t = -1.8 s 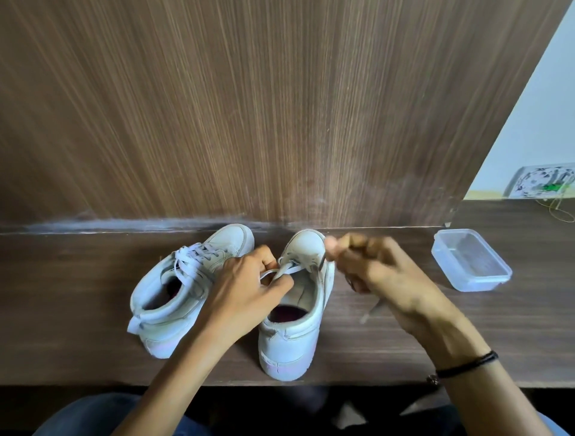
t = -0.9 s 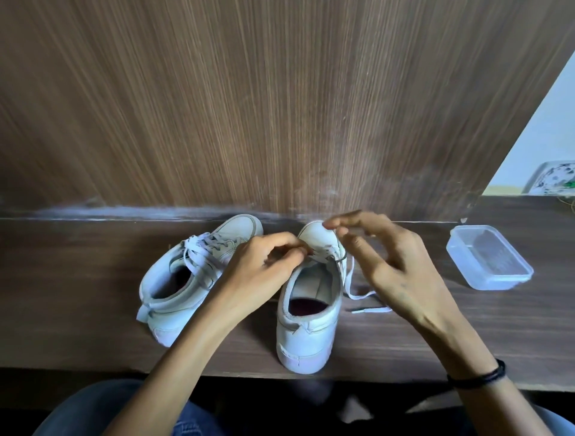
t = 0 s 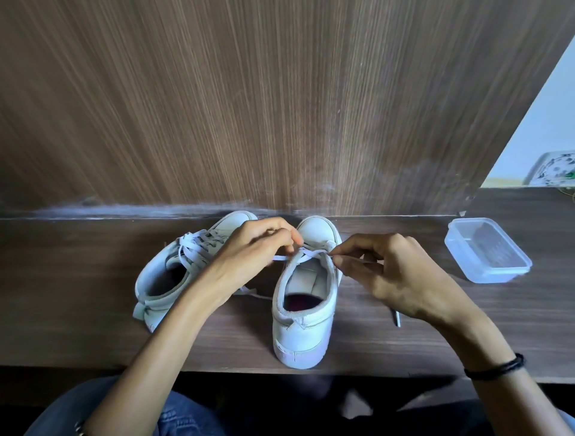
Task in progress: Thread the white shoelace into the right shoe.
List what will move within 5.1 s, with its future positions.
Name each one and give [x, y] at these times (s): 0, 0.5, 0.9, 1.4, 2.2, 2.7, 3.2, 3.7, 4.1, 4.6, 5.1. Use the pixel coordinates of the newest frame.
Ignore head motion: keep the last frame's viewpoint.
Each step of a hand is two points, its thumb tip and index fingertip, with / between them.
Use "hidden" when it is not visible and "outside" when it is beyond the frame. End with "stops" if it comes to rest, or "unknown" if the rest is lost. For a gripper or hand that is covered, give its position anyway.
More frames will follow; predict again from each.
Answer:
white shoelace: [314, 253] [315, 252] [324, 251] [323, 253] [324, 251] [313, 253] [314, 253] [315, 258] [309, 252] [309, 250] [319, 235]
white sneaker: [307, 294] [307, 294] [306, 294] [305, 295] [304, 295] [307, 295] [307, 295] [320, 300] [318, 304] [322, 308] [322, 308]
left hand: [287, 237]/[300, 247] [298, 246]/[309, 250] [316, 258]/[316, 255] [323, 260]/[319, 260] [321, 258]/[323, 255] [299, 250]/[295, 260] [295, 237]/[285, 266] [292, 211]/[301, 231] [311, 206]/[319, 224] [307, 211]/[320, 225] [320, 201]/[334, 199]
right hand: [336, 261]/[331, 263] [340, 257]/[338, 269] [335, 252]/[343, 269] [332, 253]/[331, 262] [341, 254]/[330, 255] [336, 260]/[329, 255] [342, 253]/[334, 251] [348, 224]/[340, 223] [333, 191]/[326, 190] [313, 232]/[314, 222] [330, 182]/[327, 203]

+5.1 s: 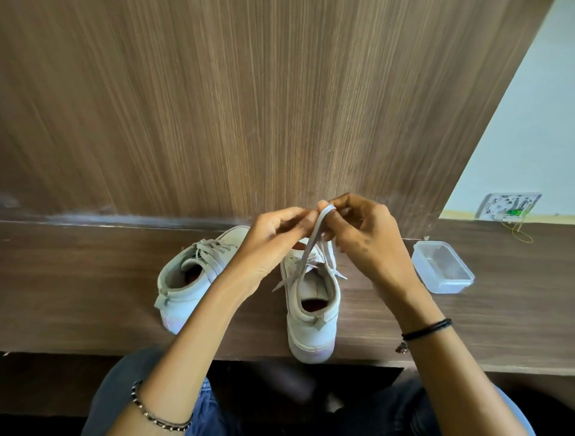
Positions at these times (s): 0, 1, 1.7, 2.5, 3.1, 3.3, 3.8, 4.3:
white shoelace: [314, 243] [318, 260] [321, 263] [318, 264] [319, 265] [318, 262] [300, 228] [307, 263]
left hand: [315, 217]/[325, 217] [315, 138]/[316, 144] outside outside outside outside outside [312, 189]/[309, 200]
right hand: [323, 204]/[320, 219] [348, 117]/[331, 140] outside outside/[320, 13] outside outside [316, 49]/[312, 70] [331, 202]/[331, 222]

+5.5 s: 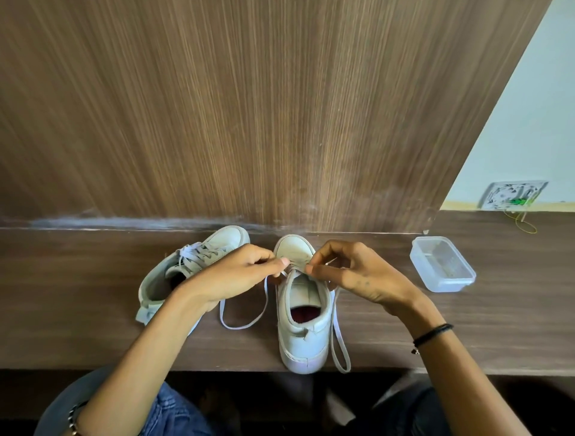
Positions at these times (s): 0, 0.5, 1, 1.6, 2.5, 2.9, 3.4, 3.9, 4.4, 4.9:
white shoelace: [297, 268] [300, 268] [300, 268] [314, 272] [296, 273] [296, 270] [297, 272] [298, 274] [303, 270] [302, 271]
left hand: [289, 259]/[281, 281] [289, 254]/[274, 275] [284, 254]/[276, 269] [307, 273]/[305, 273] [286, 264]/[282, 280] [290, 264]/[282, 284] [293, 263]/[284, 282] [289, 265]/[283, 281] [300, 260]/[304, 267] [295, 262]/[284, 273]
right hand: [305, 269]/[311, 270] [313, 282]/[311, 267] [304, 279]/[304, 262] [307, 282]/[317, 260] [305, 284]/[296, 263] [307, 273]/[307, 266] [305, 262]/[300, 268] [317, 257]/[308, 263] [308, 261]/[307, 257] [317, 262]/[313, 265]

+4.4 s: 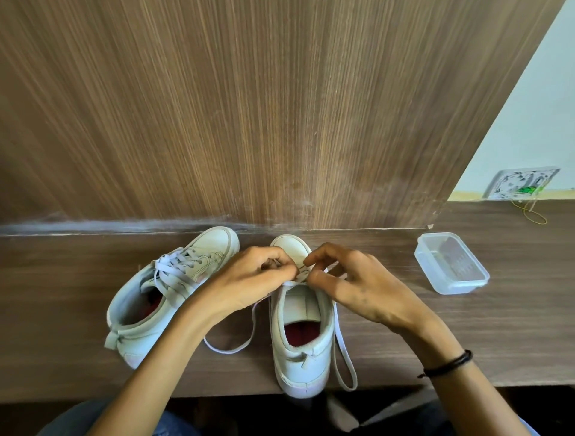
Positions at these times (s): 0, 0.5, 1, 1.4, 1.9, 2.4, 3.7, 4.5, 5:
white shoelace: [299, 280] [298, 281] [294, 283] [295, 284] [293, 281] [292, 282] [287, 278] [298, 283] [308, 278]
left hand: [295, 270]/[300, 276] [289, 270]/[277, 283] [281, 258]/[283, 285] [289, 257]/[271, 279] [275, 245]/[276, 277] [281, 233]/[261, 263] [277, 281]/[282, 280] [273, 278]/[288, 283] [299, 287]/[297, 290]
right hand: [305, 271]/[303, 265] [314, 271]/[310, 275] [316, 252]/[314, 281] [312, 275]/[324, 293] [315, 275]/[325, 292] [322, 235]/[352, 262] [291, 289]/[289, 277] [325, 271]/[316, 267] [324, 286]/[319, 282]

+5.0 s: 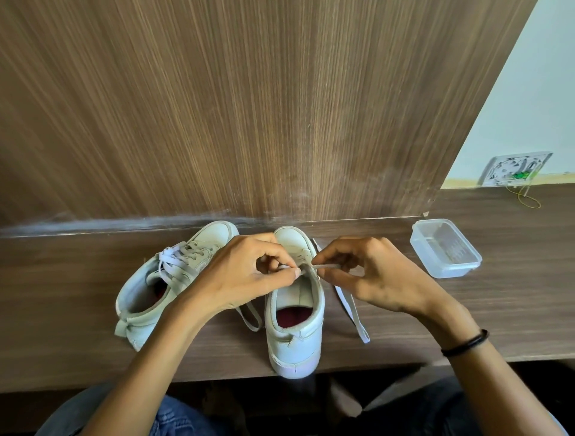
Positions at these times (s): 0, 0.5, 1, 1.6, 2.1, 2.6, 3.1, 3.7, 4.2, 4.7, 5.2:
white shoelace: [305, 264] [293, 266] [293, 264] [291, 257] [275, 257] [288, 250] [298, 262] [287, 260] [292, 263] [292, 255] [292, 243]
left hand: [297, 273]/[295, 276] [278, 239]/[275, 264] [270, 234]/[254, 259] [297, 218]/[306, 231] [289, 214]/[298, 227] [287, 225]/[291, 224] [278, 252]/[260, 264] [287, 239]/[280, 258] [301, 277]/[287, 268] [297, 257]/[287, 250] [286, 237]/[283, 237]
right hand: [320, 271]/[315, 267] [313, 249]/[320, 275] [319, 229]/[329, 259] [297, 198]/[295, 225] [276, 246]/[290, 239] [318, 219]/[319, 211] [377, 217]/[386, 226] [291, 262]/[289, 259] [307, 243]/[317, 259] [296, 225]/[308, 242] [297, 219]/[310, 238]

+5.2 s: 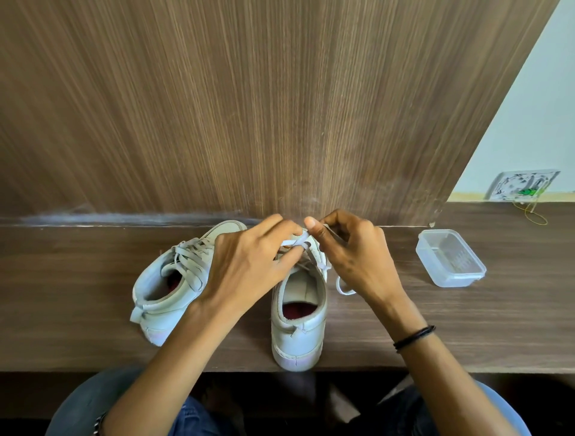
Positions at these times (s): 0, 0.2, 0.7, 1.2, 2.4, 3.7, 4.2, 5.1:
white shoelace: [303, 243] [308, 254] [303, 251] [304, 253] [304, 265] [297, 262] stops
left hand: [297, 236]/[295, 236] [303, 246]/[304, 252] [306, 240]/[298, 262] [301, 235]/[302, 248] [307, 290]/[309, 245] [294, 235]/[263, 268] [281, 246]/[260, 272] [304, 285]/[294, 256]
right hand: [308, 219]/[319, 239] [308, 231]/[321, 234] [302, 257]/[312, 255] [356, 222]/[361, 223] [306, 289]/[310, 260] [312, 255]/[328, 277] [329, 244]/[347, 269] [310, 280]/[315, 260]

